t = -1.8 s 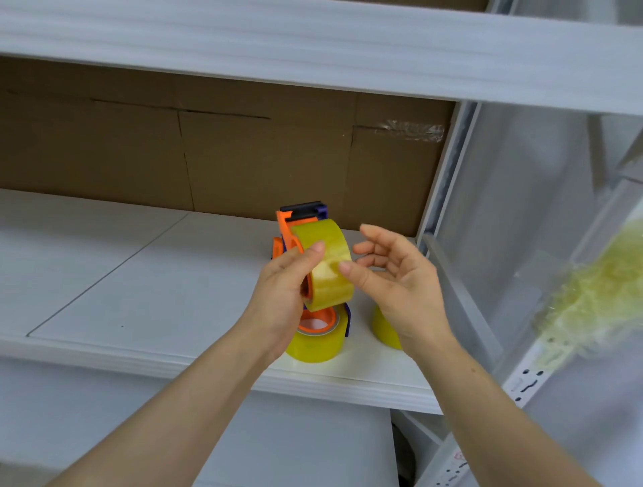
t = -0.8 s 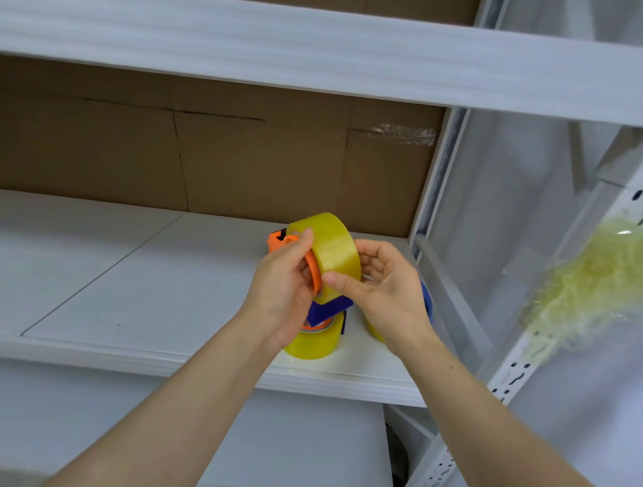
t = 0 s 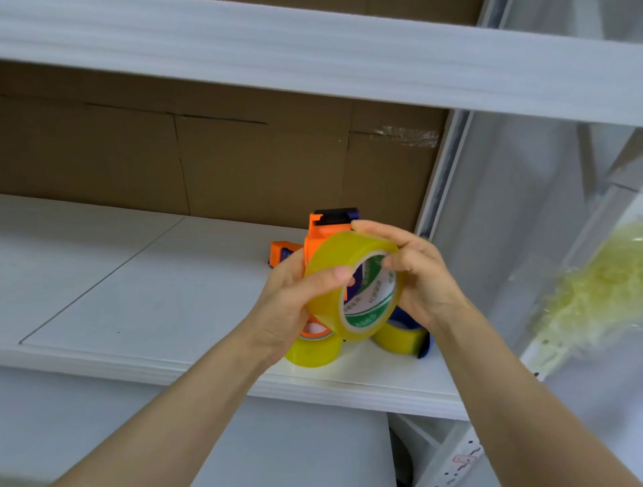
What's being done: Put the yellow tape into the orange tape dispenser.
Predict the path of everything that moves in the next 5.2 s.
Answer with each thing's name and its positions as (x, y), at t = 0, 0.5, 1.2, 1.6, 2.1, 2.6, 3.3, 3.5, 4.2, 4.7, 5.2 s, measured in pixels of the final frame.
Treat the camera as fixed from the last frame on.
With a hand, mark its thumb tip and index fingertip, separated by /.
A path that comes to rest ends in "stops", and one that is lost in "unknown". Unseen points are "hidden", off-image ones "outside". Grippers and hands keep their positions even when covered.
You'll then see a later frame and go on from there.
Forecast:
orange and blue tape dispenser: (327, 233) (270, 233) (249, 268) (234, 283) (232, 283) (232, 279) (250, 321) (248, 318) (252, 312) (250, 305) (252, 297)
yellow tape roll with green-printed core: (355, 285) (308, 273) (268, 301) (240, 320) (241, 327) (241, 324) (229, 330) (225, 330) (232, 324) (232, 327) (239, 329)
left hand: (353, 265)/(360, 253) (331, 305)/(308, 254) (284, 332)/(286, 306) (253, 338)/(251, 320) (246, 345)/(239, 329) (248, 333)/(244, 318) (222, 302)/(229, 314) (219, 298)/(222, 317) (229, 303)/(230, 311) (238, 299)/(231, 315) (247, 299)/(223, 322)
right hand: (376, 269)/(349, 227) (309, 246)/(323, 231) (260, 298)/(274, 264) (232, 327)/(248, 288) (231, 302)/(229, 299) (248, 288)/(237, 281) (238, 287)/(241, 292) (244, 282)/(243, 290) (256, 271)/(258, 272) (261, 275)/(272, 282) (274, 287)/(280, 298)

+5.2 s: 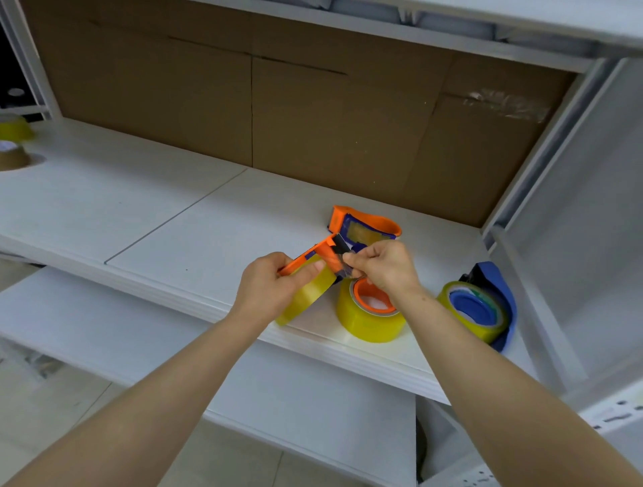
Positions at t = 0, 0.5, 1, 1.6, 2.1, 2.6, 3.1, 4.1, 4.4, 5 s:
orange and blue tape dispenser: (323, 259) (324, 265) (324, 263) (324, 266) (326, 267) (319, 271) (326, 278) (308, 268) (306, 269) (303, 265)
yellow tape roll with green-printed core: (306, 289) (304, 287) (300, 283) (298, 277) (298, 277) (290, 281) (298, 286) (284, 284) (281, 284) (276, 287)
left hand: (318, 260)/(292, 279) (314, 247)/(281, 276) (323, 238)/(278, 266) (319, 273)/(302, 264) (323, 269)/(302, 261) (317, 258)/(300, 264) (314, 247)/(289, 247) (286, 250)/(274, 266) (285, 245)/(273, 269) (271, 256)/(268, 275)
right hand: (343, 253)/(349, 266) (339, 242)/(344, 258) (333, 234)/(341, 239) (339, 256)/(341, 246) (336, 262)/(346, 249) (339, 267)/(345, 259) (340, 269)/(348, 263) (327, 246)/(331, 247) (325, 235)/(336, 249) (320, 230)/(326, 245)

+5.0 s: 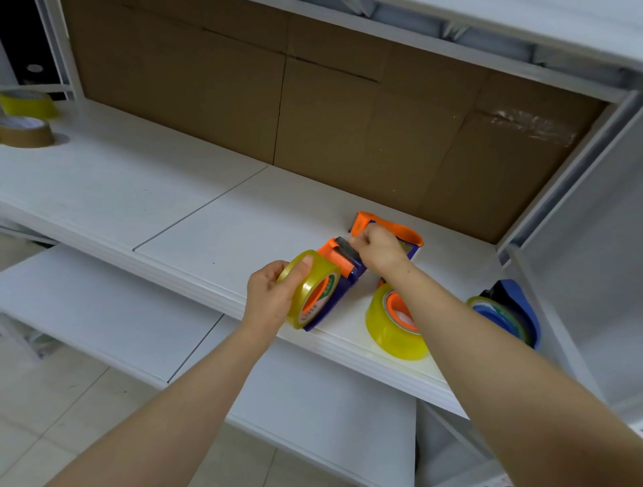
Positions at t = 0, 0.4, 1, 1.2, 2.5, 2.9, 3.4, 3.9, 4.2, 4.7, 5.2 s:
orange and blue tape dispenser: (340, 269) (333, 257) (333, 257) (332, 255) (340, 251) (344, 255) (343, 255) (336, 253) (337, 253) (338, 249) (410, 181)
yellow tape roll with green-printed core: (311, 289) (302, 286) (305, 293) (304, 293) (310, 281) (312, 280) (311, 286) (307, 288) (307, 288) (309, 285) (402, 219)
left hand: (309, 258)/(304, 277) (301, 236)/(293, 235) (318, 239)/(319, 240) (318, 235)/(316, 239) (321, 236)/(298, 248) (316, 246)/(302, 248) (317, 241)/(300, 271) (301, 243)/(295, 266) (303, 242)/(299, 264) (305, 235)/(297, 259) (373, 179)/(396, 210)
right hand: (351, 235)/(358, 250) (346, 216)/(352, 222) (340, 218)/(344, 226) (337, 216)/(342, 221) (362, 201)/(369, 207) (371, 206)/(378, 210) (370, 212)/(369, 229) (348, 253)/(342, 247) (334, 213)/(335, 229) (345, 207)/(338, 235) (417, 222)/(426, 223)

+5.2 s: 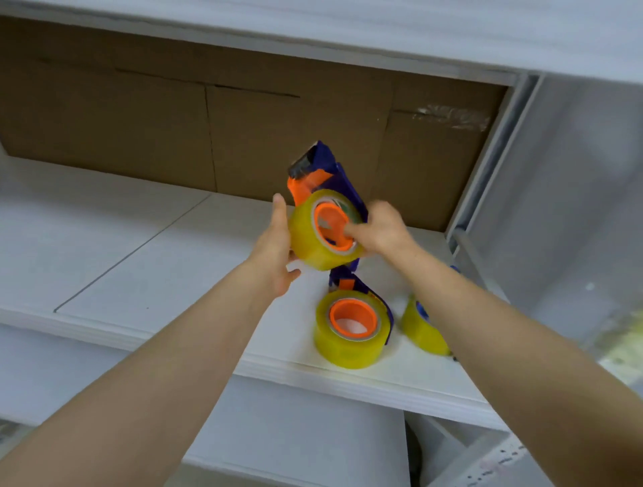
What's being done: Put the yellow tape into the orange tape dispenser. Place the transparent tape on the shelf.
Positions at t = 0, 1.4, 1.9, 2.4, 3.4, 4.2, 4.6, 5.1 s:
orange and blue tape dispenser: (323, 191) (409, 247) stops
yellow tape roll with green-printed core: (327, 229) (408, 265) stops
orange and blue tape dispenser: hidden (310, 225) (262, 210) (278, 223) (272, 256) (293, 281) stops
transparent tape roll with green-printed core: hidden hidden (250, 235) (251, 258) (194, 257) (206, 265) (111, 246) outside
left hand: (283, 196)/(316, 222) (269, 239)/(269, 244) (279, 253)/(283, 234) (244, 280)/(254, 257) (211, 248)/(194, 240) (194, 255)/(185, 264) (66, 227)/(81, 250) outside
right hand: (342, 229)/(351, 228) (319, 244)/(322, 234) (261, 224)/(259, 230) (284, 221)/(286, 240) (278, 262)/(276, 256) (247, 271)/(233, 236) (123, 270)/(126, 255) outside

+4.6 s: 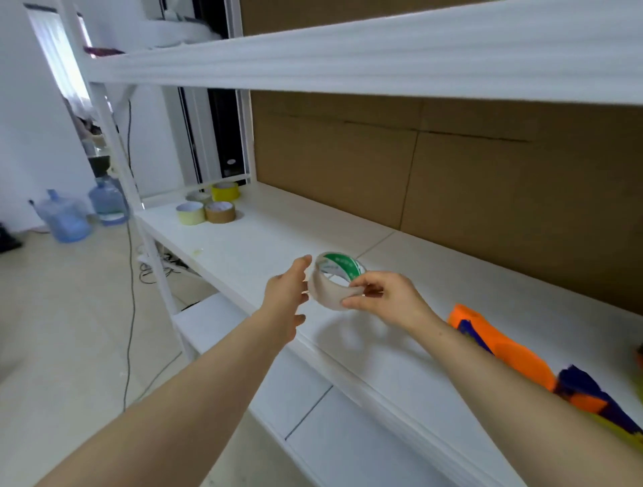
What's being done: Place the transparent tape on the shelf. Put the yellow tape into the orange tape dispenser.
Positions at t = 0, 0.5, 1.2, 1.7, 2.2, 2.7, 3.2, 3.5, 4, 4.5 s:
transparent tape roll with green-printed core: (337, 280) (253, 201) (241, 196) stops
yellow tape roll with patterned core: (225, 191) (225, 191) (225, 191) (223, 190) (213, 173) (318, 242) (507, 378) outside outside (622, 313)
left hand: (311, 258)/(311, 275) (178, 208)/(180, 208) (175, 186)/(177, 186) (178, 173)/(184, 171) (210, 168)/(220, 153) (311, 237)/(314, 219) (500, 345)/(530, 323) (620, 355)/outside outside (580, 282)/(618, 261)
right hand: (340, 304)/(347, 292) (251, 207)/(258, 204) (238, 200)/(243, 200) (218, 193)/(223, 190) (209, 156)/(203, 151) (305, 249)/(321, 242) (489, 376)/(509, 386) (617, 416)/outside outside (636, 340)/(629, 303)

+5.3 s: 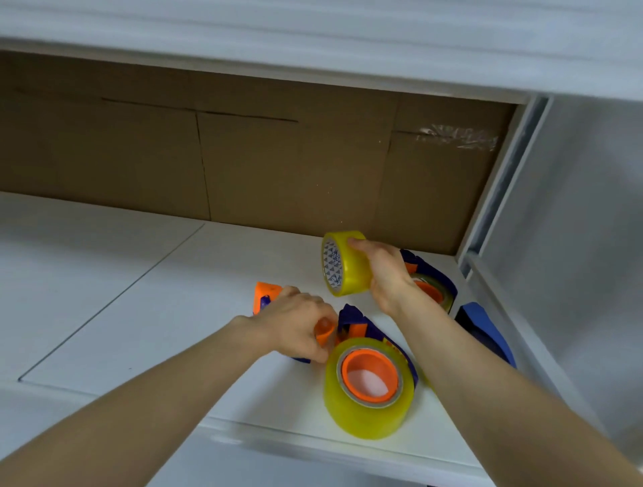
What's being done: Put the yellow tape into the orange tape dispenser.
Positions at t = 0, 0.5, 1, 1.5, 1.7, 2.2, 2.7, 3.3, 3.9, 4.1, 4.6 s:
orange and blue tape dispenser: (291, 321) (275, 263) (265, 253) (269, 280) (268, 272) (266, 259) (261, 277) (273, 259) (262, 278) (261, 280) (254, 298)
yellow tape roll with patterned core: (346, 263) (336, 256) (312, 233) (272, 252) (274, 252) (264, 256) (261, 256) (257, 257) (259, 255) (260, 258) (263, 271)
left hand: (326, 352)/(328, 328) (269, 261)/(273, 245) (259, 253)/(261, 235) (288, 246)/(284, 241) (281, 270)/(284, 252) (258, 260)/(269, 237) (255, 247)/(261, 235) (248, 241)/(254, 244) (255, 245)/(263, 241) (256, 241)/(264, 246) (258, 241)/(273, 255)
right hand: (347, 240)/(349, 240) (336, 237)/(340, 236) (317, 209)/(324, 212) (288, 230)/(267, 239) (285, 236)/(273, 245) (271, 259)/(263, 252) (264, 263)/(262, 246) (255, 274)/(253, 255) (261, 260)/(256, 247) (259, 265)/(254, 254) (269, 243)/(272, 242)

